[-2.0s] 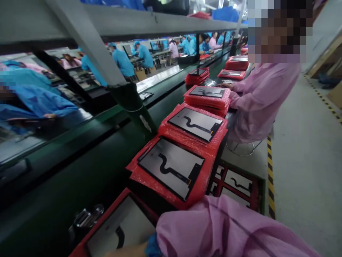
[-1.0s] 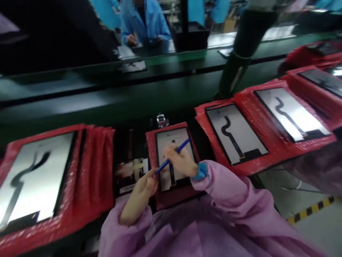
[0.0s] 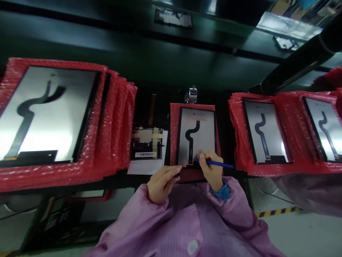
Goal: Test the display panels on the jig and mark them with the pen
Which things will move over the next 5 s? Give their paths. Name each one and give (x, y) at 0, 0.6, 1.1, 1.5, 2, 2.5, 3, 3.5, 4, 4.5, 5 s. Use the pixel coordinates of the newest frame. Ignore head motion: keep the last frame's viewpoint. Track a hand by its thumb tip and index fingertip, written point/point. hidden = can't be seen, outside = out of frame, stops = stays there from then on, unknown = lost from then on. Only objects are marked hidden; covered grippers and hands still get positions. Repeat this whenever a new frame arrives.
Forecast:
blue pen: (215, 163) (273, 186) (300, 162) (302, 165) (230, 182) (221, 183) (225, 117) (231, 128) stops
orange test jig ribbon cable: (152, 109) (152, 109) (152, 109) (152, 109) (152, 109) (152, 109) (153, 104) (155, 106) (153, 101) (162, 109) (173, 128)
right hand: (202, 154)/(207, 164) (259, 163)/(262, 164) (283, 149)/(287, 160) (288, 152)/(291, 164) (226, 176)/(219, 187) unknown

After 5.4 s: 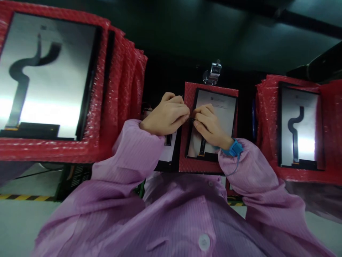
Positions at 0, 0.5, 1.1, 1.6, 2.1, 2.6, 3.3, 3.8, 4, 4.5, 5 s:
orange test jig ribbon cable: (189, 116) (190, 116) (190, 119) (189, 119) (190, 118) (190, 118) (190, 119) (190, 117) (191, 115) (173, 109) (173, 109)
left hand: (187, 116)/(185, 122) (188, 115)/(185, 121) (189, 119)/(184, 124) (188, 118)/(183, 124) (189, 118)/(182, 124) (188, 118)/(181, 124) (189, 119)/(183, 125) (190, 120)/(185, 122) (190, 114)/(188, 115) (170, 138)/(171, 126) (172, 140)/(175, 129)
right hand: (194, 121)/(196, 127) (193, 120)/(194, 126) (194, 124)/(194, 128) (195, 123)/(195, 129) (193, 123)/(195, 128) (193, 123)/(194, 128) (192, 123)/(193, 128) (192, 123)/(194, 128) (195, 121)/(193, 124) (209, 112)/(205, 106) (216, 105)/(212, 102)

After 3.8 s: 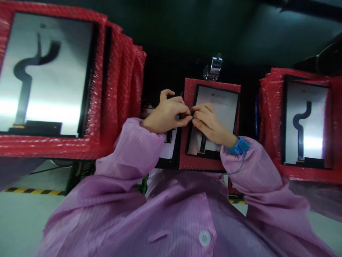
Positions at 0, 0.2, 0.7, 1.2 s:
orange test jig ribbon cable: (190, 114) (191, 112) (173, 106) (173, 106)
left hand: (190, 117)/(186, 120) (190, 111)/(188, 112) (171, 136)/(171, 124) (173, 138)/(176, 127)
right hand: (192, 120)/(194, 125) (195, 118)/(193, 121) (210, 109)/(206, 103) (216, 102)/(213, 99)

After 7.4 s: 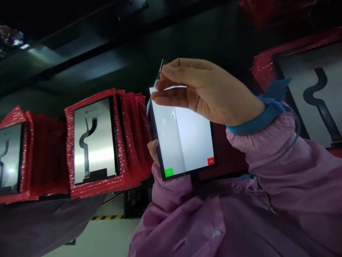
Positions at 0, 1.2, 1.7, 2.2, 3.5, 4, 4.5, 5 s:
display panel with black flex cable: hidden hidden (188, 126) (206, 134) (225, 129) (215, 130) stops
orange test jig ribbon cable: hidden hidden hidden hidden (170, 131) (179, 130) (186, 130) (182, 130)
clear protective film: (165, 121) hidden (189, 117) hidden hidden hidden hidden hidden

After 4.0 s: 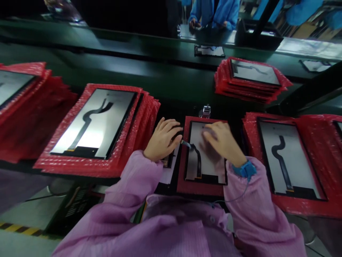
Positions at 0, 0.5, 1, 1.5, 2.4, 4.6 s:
display panel with black flex cable: (206, 152) (206, 152) (206, 152) (206, 152) (191, 148) (212, 65)
red bubble-wrap sleeve: (205, 157) (205, 157) (205, 157) (205, 157) (188, 153) (212, 68)
orange test jig ribbon cable: (177, 141) (183, 143) (178, 142) (165, 122) stops
stack of panels in red bubble sleeves: (251, 80) (251, 80) (251, 80) (251, 80) (251, 80) (205, 77)
left hand: (179, 136)/(182, 133) (183, 140)/(181, 146) (182, 140)/(179, 146) (195, 170)/(198, 152) (161, 160)/(163, 148) unknown
right hand: (206, 134)/(204, 130) (186, 147)/(188, 149) (182, 145)/(187, 150) (221, 124)/(221, 121) (241, 116)/(231, 119) (229, 95)/(234, 90)

